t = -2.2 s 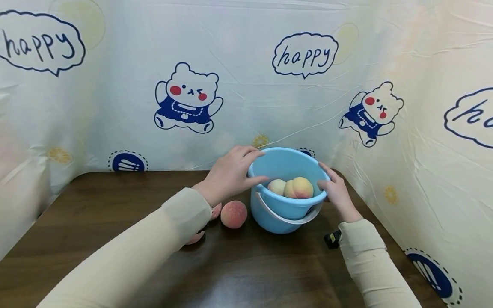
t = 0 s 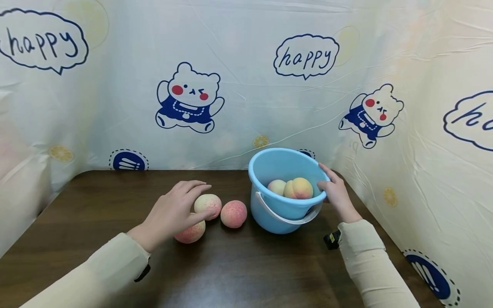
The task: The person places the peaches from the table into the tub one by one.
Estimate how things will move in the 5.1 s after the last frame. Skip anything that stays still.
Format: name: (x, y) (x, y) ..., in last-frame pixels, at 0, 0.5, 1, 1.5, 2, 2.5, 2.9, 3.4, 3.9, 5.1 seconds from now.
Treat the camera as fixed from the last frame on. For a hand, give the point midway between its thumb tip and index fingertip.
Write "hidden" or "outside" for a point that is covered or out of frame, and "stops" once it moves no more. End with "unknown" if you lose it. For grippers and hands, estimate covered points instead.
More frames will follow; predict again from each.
pink and cream peach: (190, 231) (190, 231) (190, 231) (193, 225) (194, 225) (194, 226) (194, 226) (197, 223) (199, 217) (201, 208)
left hand: (204, 200) (202, 210) (198, 215) (196, 222) (194, 224) (192, 224) (192, 223) (195, 219) (196, 214) (200, 205)

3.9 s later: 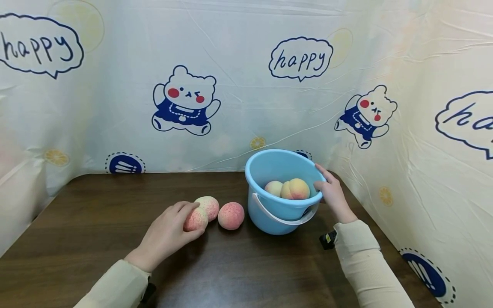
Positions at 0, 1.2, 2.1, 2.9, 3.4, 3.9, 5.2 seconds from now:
pink and cream peach: (195, 219) (197, 210) (203, 202) (213, 194) (215, 188) (217, 180) (232, 169)
left hand: (193, 216) (197, 207) (203, 199) (211, 191) (213, 187) (215, 179) (232, 167)

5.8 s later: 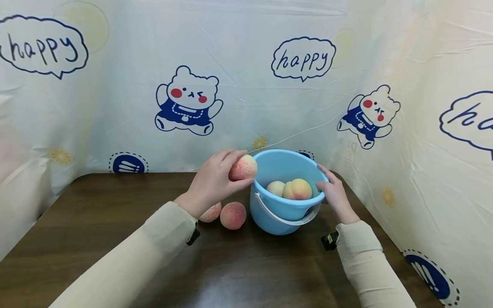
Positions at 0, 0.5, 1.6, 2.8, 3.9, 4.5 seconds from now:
pink and cream peach: (243, 169) (252, 166) (275, 168) (282, 166) stops
left hand: (243, 167) (252, 164) (273, 167) (281, 166) stops

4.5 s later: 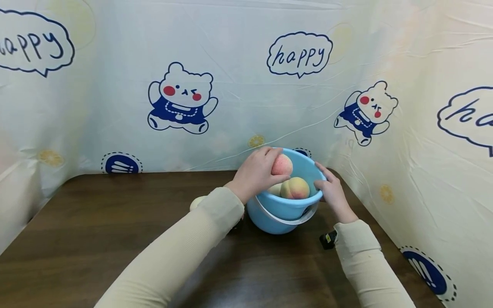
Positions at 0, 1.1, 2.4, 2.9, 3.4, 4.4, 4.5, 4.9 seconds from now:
pink and cream peach: (280, 167) (274, 193) stops
pink and cream peach: (199, 204) (199, 204) (208, 209) stops
left hand: (279, 164) (227, 174) (207, 208) (204, 208) stops

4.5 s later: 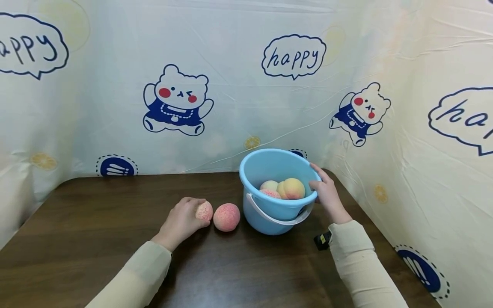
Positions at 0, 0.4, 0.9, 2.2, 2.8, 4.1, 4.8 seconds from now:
pink and cream peach: (203, 211) (202, 211) (204, 206) (210, 184) (217, 178) (233, 163) (248, 159)
left hand: (199, 211) (199, 210) (200, 205) (207, 183) (215, 176) (231, 161) (247, 158)

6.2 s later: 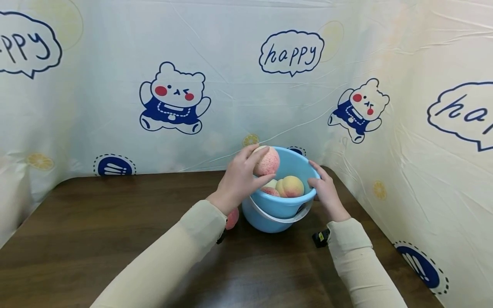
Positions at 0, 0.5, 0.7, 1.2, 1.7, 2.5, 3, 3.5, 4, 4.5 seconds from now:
pink and cream peach: (266, 162) (270, 165) (271, 167) (273, 169) (260, 178) stops
left hand: (265, 162) (270, 167) (271, 168) (273, 170) (273, 172) (263, 169) (252, 169) (237, 174) (227, 188) (223, 202)

